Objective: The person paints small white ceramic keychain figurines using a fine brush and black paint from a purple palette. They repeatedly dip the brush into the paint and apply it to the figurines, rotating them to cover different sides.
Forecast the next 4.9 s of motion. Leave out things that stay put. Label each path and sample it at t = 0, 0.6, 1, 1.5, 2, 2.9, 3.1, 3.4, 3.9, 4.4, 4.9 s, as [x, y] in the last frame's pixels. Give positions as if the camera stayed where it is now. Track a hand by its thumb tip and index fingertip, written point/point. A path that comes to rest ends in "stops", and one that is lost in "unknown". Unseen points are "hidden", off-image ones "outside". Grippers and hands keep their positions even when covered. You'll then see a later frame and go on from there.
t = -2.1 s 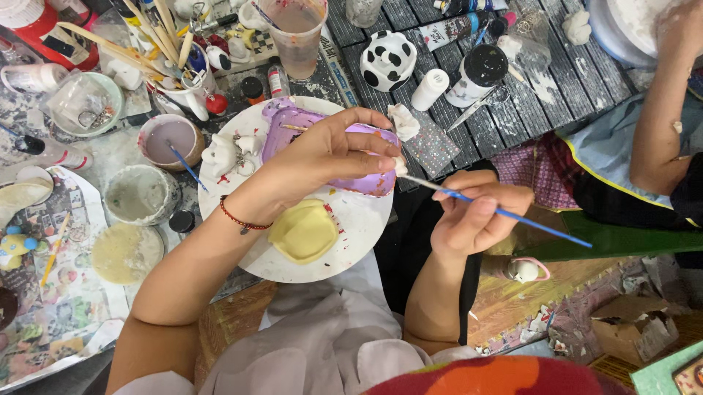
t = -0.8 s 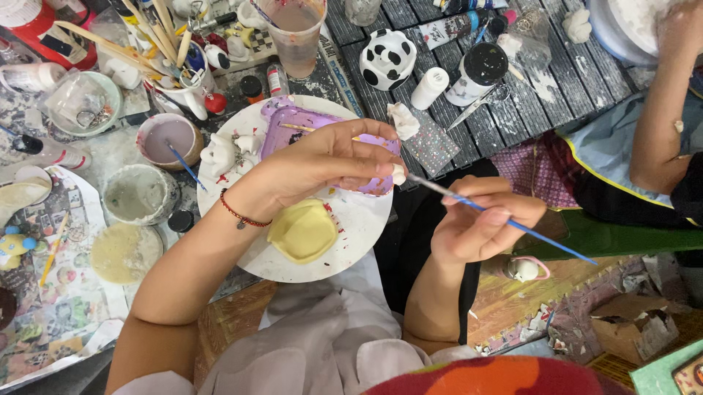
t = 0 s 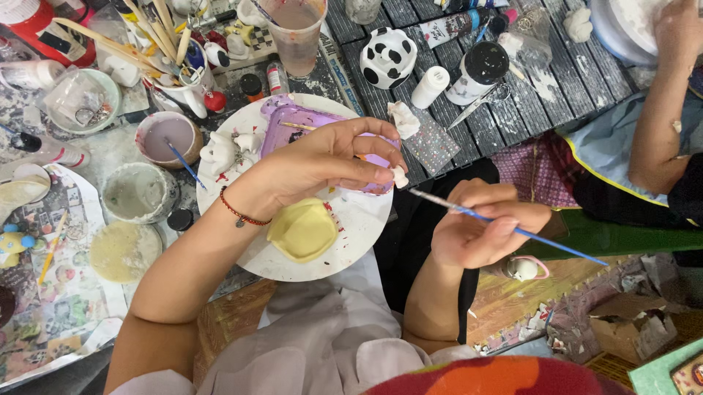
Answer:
small white ceramic figurine: [400, 177] [400, 172] [401, 164] [336, 135] [328, 136] [357, 133] [374, 148] [389, 187] [393, 194] [397, 190] [399, 188]
fine blue-handled paintbrush: [509, 227] [512, 223] [521, 213] [416, 158] [378, 156] [449, 165] [507, 203] [493, 244] [493, 250] [506, 260] [494, 252]
left hand: [383, 177]/[398, 141] [384, 175]/[391, 136] [387, 171]/[383, 126] [339, 144]/[336, 107] [324, 140]/[331, 122] [348, 140]/[347, 113] [359, 155]/[362, 130] [373, 194]/[381, 163] [383, 203]/[388, 171] [389, 205]/[400, 177] [388, 205]/[412, 168]
right hand: [505, 215]/[496, 206] [512, 212]/[499, 202] [527, 202]/[510, 193] [385, 153]/[393, 158] [353, 151]/[365, 155] [430, 148]/[431, 161] [505, 190]/[495, 187] [488, 241]/[495, 222] [485, 242]/[485, 217] [479, 246]/[492, 230] [463, 229]/[479, 224]

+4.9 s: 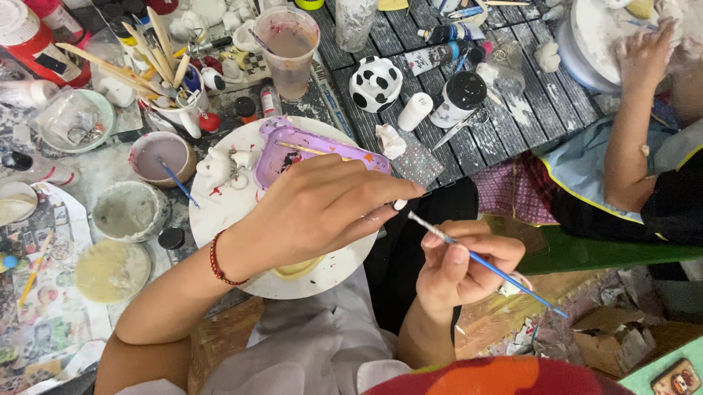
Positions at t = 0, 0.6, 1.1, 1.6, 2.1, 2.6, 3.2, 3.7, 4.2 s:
small white ceramic figurine: [399, 204] [382, 190] [394, 190] [399, 195] [410, 210] [412, 212] [411, 217] stops
fine blue-handled paintbrush: [488, 264] [484, 249] [484, 259] [492, 262] [498, 288] [473, 291] [468, 290] stops
left hand: [388, 220]/[411, 185] [378, 201]/[398, 156] [389, 203]/[408, 163] [383, 204]/[414, 166] [397, 222]/[411, 167] [398, 223]/[407, 177] [399, 225]/[404, 173] [400, 229]/[405, 169] [401, 234]/[404, 163]
right hand: [459, 242]/[474, 238] [456, 233]/[473, 229] [468, 247]/[473, 234] [474, 246]/[482, 235] [494, 273]/[495, 261] [474, 290]/[480, 276] [469, 292]/[474, 277] [466, 285]/[472, 273] [463, 291]/[472, 275]

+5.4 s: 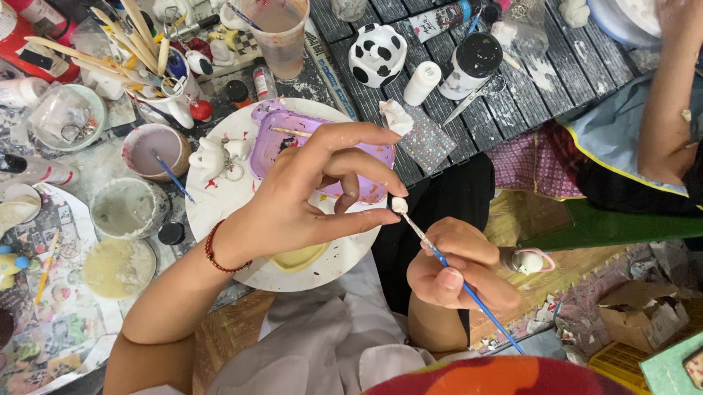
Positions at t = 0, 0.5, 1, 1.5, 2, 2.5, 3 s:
small white ceramic figurine: [399, 204] [397, 201] [394, 194] [313, 144] [304, 146] [306, 148] hidden
fine blue-handled paintbrush: [464, 283] [462, 282] [466, 280] [411, 163] [383, 157] [385, 160] [390, 158]
left hand: [387, 221]/[386, 138] [386, 219]/[385, 136] [384, 210]/[380, 127] [315, 151]/[313, 124] [301, 149]/[306, 126] [300, 151]/[306, 126] [310, 148]/[315, 122]
right hand: [457, 277]/[471, 264] [454, 273]/[470, 263] [454, 269]/[469, 257] [375, 160]/[389, 158] [377, 148]/[383, 145] [441, 136]/[421, 143] [429, 133]/[433, 133]

